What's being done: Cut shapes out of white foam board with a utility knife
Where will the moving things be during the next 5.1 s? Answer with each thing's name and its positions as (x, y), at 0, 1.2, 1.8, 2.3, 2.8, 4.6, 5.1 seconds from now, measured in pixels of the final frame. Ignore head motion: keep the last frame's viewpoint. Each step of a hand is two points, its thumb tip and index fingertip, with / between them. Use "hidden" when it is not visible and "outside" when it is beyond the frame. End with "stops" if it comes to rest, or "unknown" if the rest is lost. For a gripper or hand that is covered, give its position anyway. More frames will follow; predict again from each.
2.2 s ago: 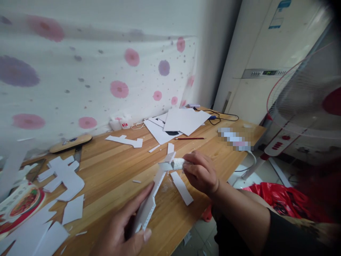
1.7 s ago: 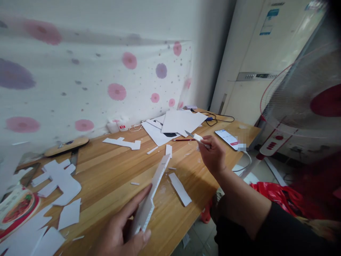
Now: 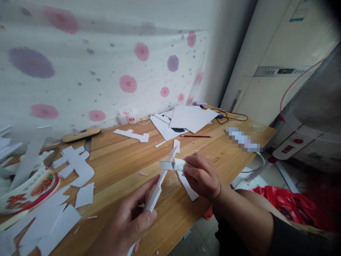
long notched white foam board piece: (154, 195) (155, 186) (137, 201) (144, 206) (145, 200) hidden (154, 194)
utility knife blade with tissue-wrapped grip: (176, 165) (187, 148) (194, 157) (213, 167) (251, 194) (279, 201) (191, 177)
left hand: (154, 205)/(157, 179) (147, 199)/(155, 173) (137, 209)/(144, 173) (145, 218)/(151, 180) (143, 202)/(148, 185) (251, 193)/(247, 167) (162, 205)/(162, 183)
right hand: (185, 170)/(183, 174) (187, 149)/(194, 152) (191, 160)/(198, 161) (212, 166)/(209, 164) (222, 177)/(206, 172) (237, 191)/(214, 212) (194, 178)/(188, 172)

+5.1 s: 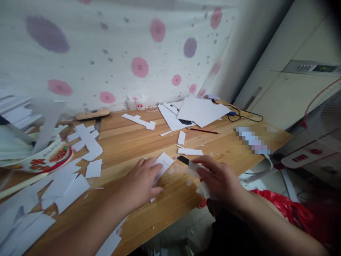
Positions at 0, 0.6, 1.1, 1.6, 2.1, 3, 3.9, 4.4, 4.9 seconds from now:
long notched white foam board piece: (155, 178) (161, 169) (161, 169) (161, 169) (161, 169) (161, 169) (143, 189) (156, 186) (154, 187)
utility knife blade with tissue-wrapped grip: (193, 168) (167, 164) (167, 165) (167, 165) (167, 165) (171, 172) (184, 162) (175, 148) (175, 152)
left hand: (161, 188)/(163, 169) (165, 196)/(164, 174) (163, 194)/(164, 175) (162, 193)/(163, 175) (160, 189)/(163, 179) (156, 182)/(161, 179) (158, 169)/(154, 148) (170, 185)/(163, 158) (167, 186)/(163, 169)
right hand: (196, 169)/(191, 163) (180, 174)/(167, 164) (181, 175)/(167, 165) (182, 175)/(167, 164) (180, 175)/(167, 165) (187, 183)/(173, 171) (188, 170)/(182, 165) (178, 150)/(181, 153) (175, 157)/(180, 158)

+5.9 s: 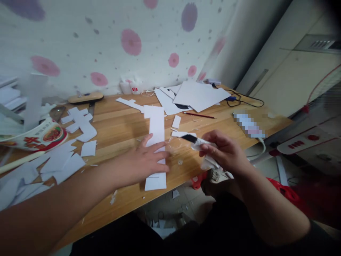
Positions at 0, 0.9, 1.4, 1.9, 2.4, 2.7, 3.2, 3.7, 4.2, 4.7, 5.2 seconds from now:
long notched white foam board piece: (156, 146) (156, 148) (156, 148) (156, 148) (157, 148) (156, 148) (157, 147) (156, 146) (156, 147) (146, 139) (144, 140)
utility knife blade with tissue-wrapped grip: (198, 143) (155, 167) (155, 167) (155, 167) (156, 170) (159, 170) (164, 168) (174, 164) (172, 163) (184, 179) (151, 185)
left hand: (148, 160)/(168, 169) (149, 164)/(158, 152) (149, 165)/(159, 152) (149, 167)/(159, 152) (148, 165)/(157, 151) (147, 164)/(157, 151) (160, 181)/(156, 152) (159, 183)/(158, 153) (153, 157)/(153, 142) (145, 145)/(139, 133) (140, 143)/(135, 135)
right hand: (199, 147)/(199, 146) (170, 171)/(157, 167) (172, 171)/(157, 167) (171, 173)/(158, 169) (171, 177)/(158, 170) (175, 175)/(163, 170) (176, 171)/(167, 169) (188, 165)/(176, 167) (173, 165)/(170, 156) (186, 186)/(184, 174) (159, 193)/(148, 184)

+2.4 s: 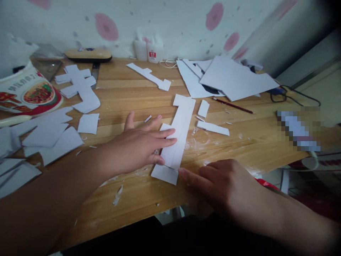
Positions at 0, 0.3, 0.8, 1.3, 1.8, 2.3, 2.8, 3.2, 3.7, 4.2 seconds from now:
long notched white foam board piece: (176, 139) (176, 138) (176, 137) (175, 136) (176, 137) (173, 127) (169, 127) (151, 109) (159, 125) (179, 150)
utility knife blade with tissue-wrapped grip: (176, 171) (181, 171) (188, 171) (203, 167) (211, 172) (241, 211) (210, 246) hidden (240, 111) (209, 139)
small white foam end offcut: hidden hidden hidden hidden hidden hidden hidden (193, 152) (212, 123) (223, 105)
left hand: (163, 159)/(176, 142) (161, 157)/(176, 143) (177, 183)/(173, 143) (177, 186)/(175, 145) (171, 150)/(173, 131) (175, 139)/(165, 115) (168, 133)/(157, 117) (152, 115)/(136, 104) (169, 141)/(161, 130) (167, 155)/(167, 159)
right hand: (198, 185)/(179, 171) (204, 185)/(186, 173) (208, 179)/(192, 172) (226, 175)/(207, 172) (218, 179)/(205, 159) (252, 231)/(234, 197) unknown

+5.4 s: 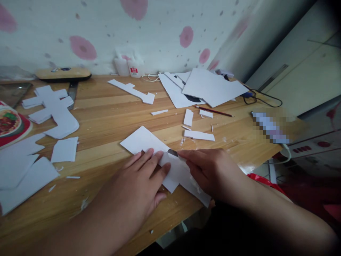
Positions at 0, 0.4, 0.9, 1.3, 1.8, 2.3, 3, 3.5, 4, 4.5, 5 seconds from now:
utility knife blade with tissue-wrapped grip: (177, 155) (176, 155) (176, 155) (175, 155) (176, 155) (175, 155) (172, 155) (179, 160) (184, 164) (187, 167) (192, 171)
right hand: (190, 162)/(176, 154) (190, 164)/(176, 156) (190, 163)/(176, 155) (190, 164)/(175, 155) (189, 164)/(175, 155) (189, 165)/(174, 155) (190, 167)/(180, 164) (200, 172)/(179, 161) (208, 177)/(184, 166) (211, 182)/(189, 170) (216, 189)/(196, 178)

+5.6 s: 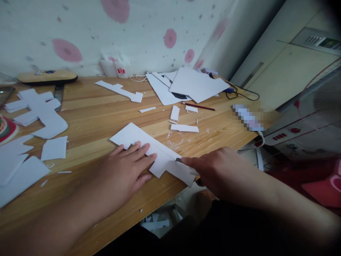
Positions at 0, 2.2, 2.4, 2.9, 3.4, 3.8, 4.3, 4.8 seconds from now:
utility knife blade with tissue-wrapped grip: (182, 161) (209, 166) (194, 158) (187, 158) (185, 158) (187, 159) (193, 163) hidden
left hand: (148, 173)/(155, 158) (169, 173)/(174, 165) (179, 178)/(183, 170) (165, 180)/(176, 169) (168, 178)/(180, 166) (163, 180)/(178, 168) unknown
right hand: (203, 175)/(188, 171) (228, 175)/(206, 164) (212, 171)/(194, 161) (204, 170)/(187, 158) (204, 170)/(191, 167) (206, 172)/(193, 169) (213, 176)/(198, 168) unknown

